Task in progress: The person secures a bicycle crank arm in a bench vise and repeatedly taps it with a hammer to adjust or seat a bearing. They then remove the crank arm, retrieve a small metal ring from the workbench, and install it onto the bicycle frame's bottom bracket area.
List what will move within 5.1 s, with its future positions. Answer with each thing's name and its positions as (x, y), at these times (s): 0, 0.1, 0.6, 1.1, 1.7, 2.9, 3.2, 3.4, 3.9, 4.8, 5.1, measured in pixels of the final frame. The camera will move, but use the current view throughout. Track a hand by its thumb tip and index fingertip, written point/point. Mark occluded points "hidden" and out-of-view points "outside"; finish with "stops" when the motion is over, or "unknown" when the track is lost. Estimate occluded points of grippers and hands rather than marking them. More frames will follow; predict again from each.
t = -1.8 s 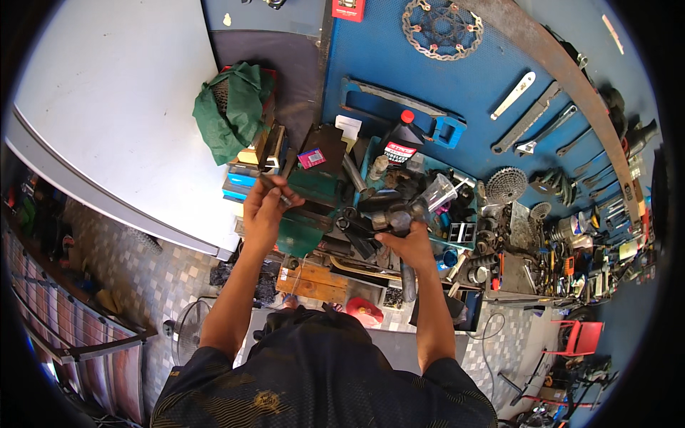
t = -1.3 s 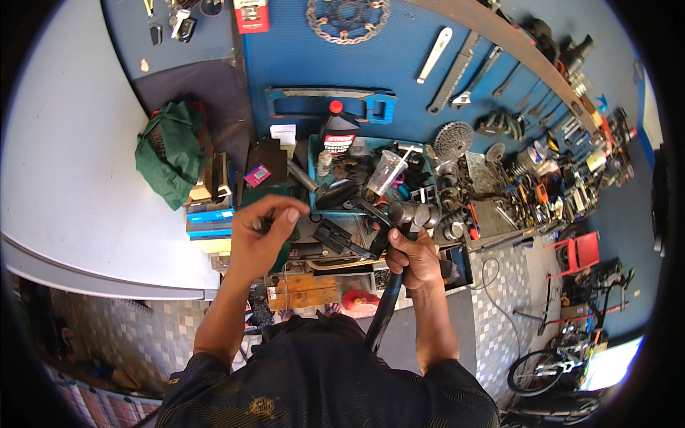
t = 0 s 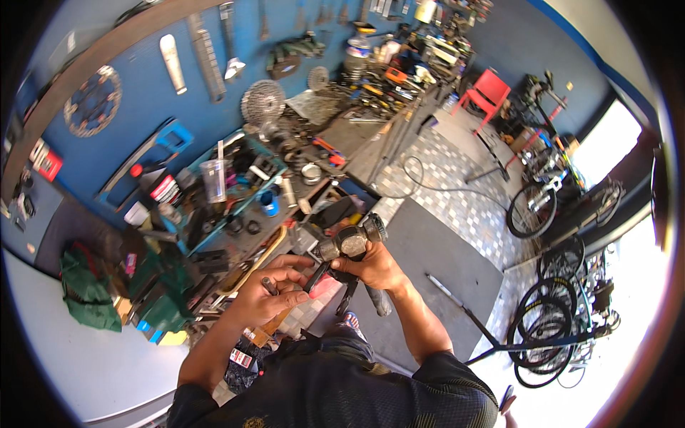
hammer with black handle: (364, 270) (396, 274) (487, 268) (502, 221) (513, 156) (502, 99) (491, 82) (482, 68) (456, 57) stops
black U-shaped suspension link: (334, 280) (371, 276) (469, 262) (499, 205) (510, 149) (481, 79) (477, 74) (474, 69) (468, 62) (464, 55) (463, 56)
small metal cylinder: (270, 286) (315, 281) (451, 232) (485, 183) (498, 140) hidden hidden hidden hidden hidden hidden
left hand: (309, 297)/(311, 287) (352, 292)/(355, 277) (472, 248)/(466, 253) (500, 194)/(501, 192) (509, 147)/(510, 141) (482, 77)/(483, 81) (477, 71)/(478, 75) (473, 66)/(474, 70) (468, 60)/(468, 63) (464, 50)/(464, 53) (463, 50)/(462, 53)
right hand: (331, 262)/(328, 243) (366, 262)/(362, 242) (473, 251)/(474, 245) (496, 205)/(495, 204) (511, 145)/(509, 146) (499, 98)/(501, 100) (491, 83)/(491, 83) (482, 68)/(481, 67) (455, 56)/(454, 53) stops

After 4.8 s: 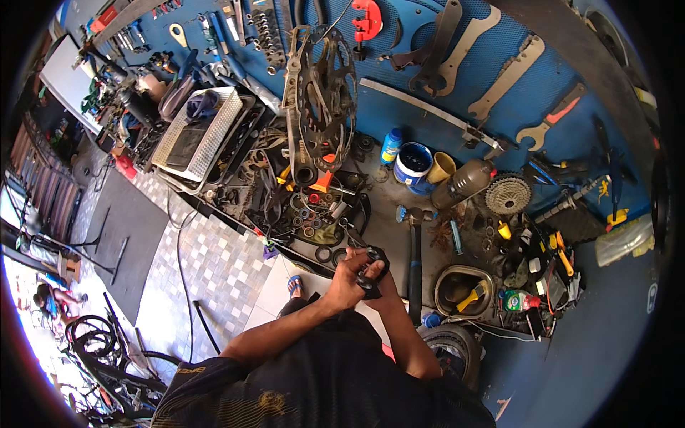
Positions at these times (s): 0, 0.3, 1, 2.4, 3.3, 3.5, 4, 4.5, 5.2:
black U-shaped suspension link: (369, 272) (357, 266) (276, 285) (257, 271) (267, 259) (266, 257) (280, 255) (289, 250) (272, 245)
small metal ring: hidden hidden hidden (292, 232) (267, 233) (278, 222) hidden hidden hidden
left hand: (380, 263)/(373, 269) (363, 252)/(362, 258) (270, 275)/(283, 275) (242, 261)/(255, 263) (241, 247)/(271, 247) (241, 246)/(272, 246) (258, 240)/(286, 247) (269, 227)/(297, 237) (265, 232)/(288, 232)
right hand: (375, 252)/(353, 252) (375, 255)/(367, 249) (310, 258)/(310, 243) (292, 236)/(293, 229) (272, 231)/(275, 225) (281, 222)/(278, 215) (373, 191)/(378, 187) (415, 188)/(430, 166) (330, 240)/(313, 206)

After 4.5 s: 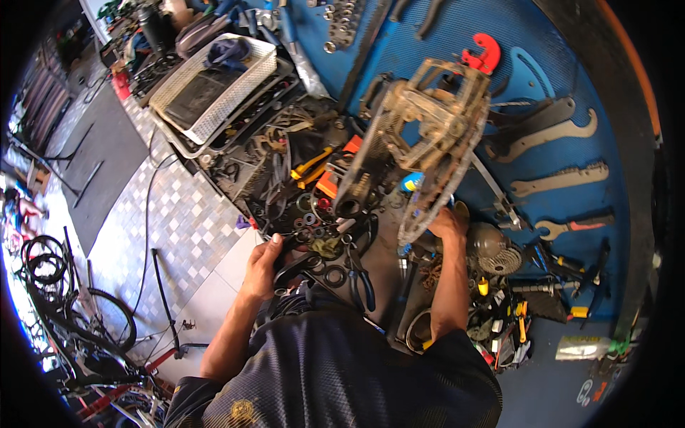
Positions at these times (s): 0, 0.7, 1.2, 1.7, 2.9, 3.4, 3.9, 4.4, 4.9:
black U-shaped suspension link: (289, 262) (270, 249) (280, 248) (285, 248) (287, 245) (282, 245) (272, 239) (246, 243) (244, 255)
small metal ring: hidden hidden hidden hidden hidden hidden hidden (295, 219) (258, 228)
left hand: (274, 232)/(301, 248) (266, 232)/(292, 241) (252, 226)/(285, 235) (254, 226)/(286, 237) (256, 216)/(274, 237) (249, 215)/(272, 235) (241, 214)/(273, 231) (227, 222)/(263, 229) (227, 231)/(261, 234)
right hand: (420, 220)/(440, 203) (339, 266)/(330, 223) (304, 260)/(285, 214) (307, 257)/(287, 216) (301, 243)/(281, 211) (286, 250)/(276, 211) (279, 260)/(272, 207) (307, 232)/(287, 210) (267, 228)/(265, 219)

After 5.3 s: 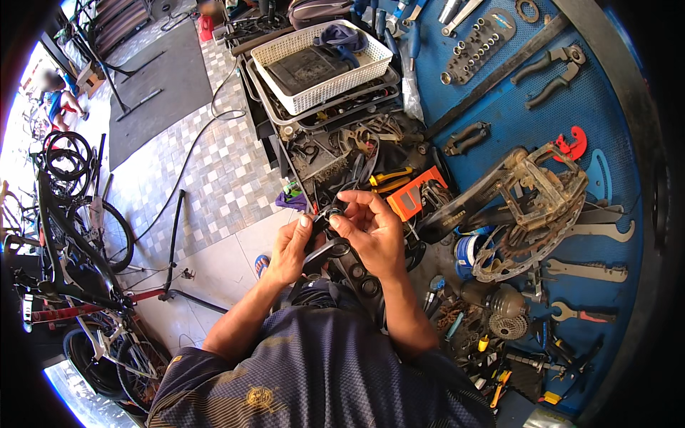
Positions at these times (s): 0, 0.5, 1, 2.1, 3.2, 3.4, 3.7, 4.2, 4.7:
black U-shaped suspension link: (321, 240) (314, 242) (292, 234) (309, 244) (278, 239) (262, 246) (210, 270) (156, 316) (147, 326)
left hand: (303, 215)/(326, 234) (298, 216)/(331, 231) (270, 211)/(297, 218) (310, 251)/(302, 229) (276, 239)/(270, 222) (258, 244)/(254, 228) (196, 263)/(201, 252) (142, 314)/(149, 310) (132, 327)/(145, 328)
right hand: (334, 218)/(338, 203) (338, 218)/(334, 200) (375, 226)/(376, 218) (364, 214)/(366, 209) (342, 237)/(344, 216) (330, 229)/(340, 226) (261, 240)/(285, 247) (173, 289)/(166, 279) (150, 298)/(147, 293)

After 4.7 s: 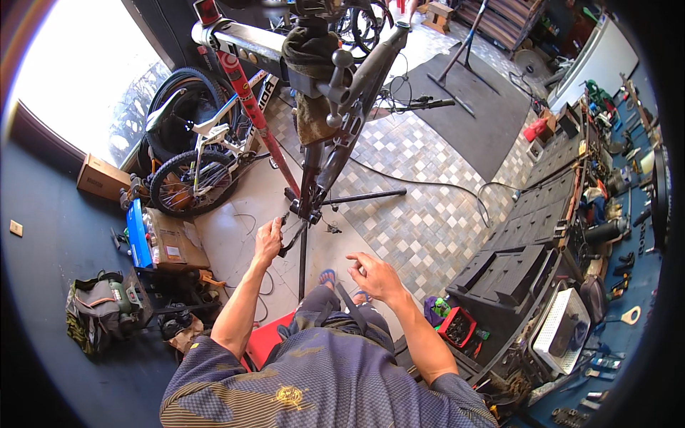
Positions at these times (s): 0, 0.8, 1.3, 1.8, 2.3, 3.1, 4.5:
black U-shaped suspension link: (289, 236) (303, 215) (305, 219) stops
left hand: (278, 217)/(283, 231) (304, 207)/(301, 205) (307, 217)/(307, 206) (307, 212)/(308, 203) (309, 212)/(310, 202) (311, 213)/(312, 201) (315, 195)/(317, 202)
right hand: (351, 270)/(350, 259) (309, 223)/(326, 218) (317, 219)/(334, 215) (324, 215)/(335, 213) (326, 214)/(333, 213) (330, 216)/(331, 220) (327, 210)/(331, 205)

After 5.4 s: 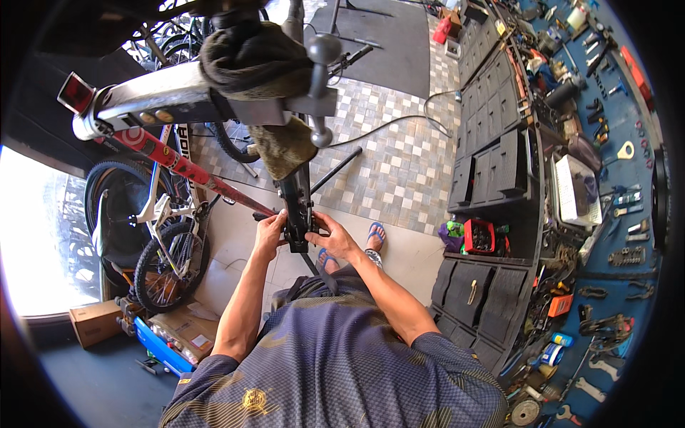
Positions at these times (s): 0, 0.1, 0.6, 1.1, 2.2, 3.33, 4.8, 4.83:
left hand: (284, 210)/(291, 217) (284, 211)/(290, 217) (268, 221)/(274, 222) (295, 304)/(289, 307) (538, 284)/(541, 282) (527, 288)/(532, 281) (538, 284)/(537, 279) (539, 283)/(537, 277)
right hand: (307, 234)/(311, 212) (304, 241)/(312, 212) (308, 247)/(325, 217) (383, 295)/(395, 281) (509, 340)/(513, 337) (539, 311)/(548, 310) (546, 315)/(556, 310) (546, 315)/(556, 311)

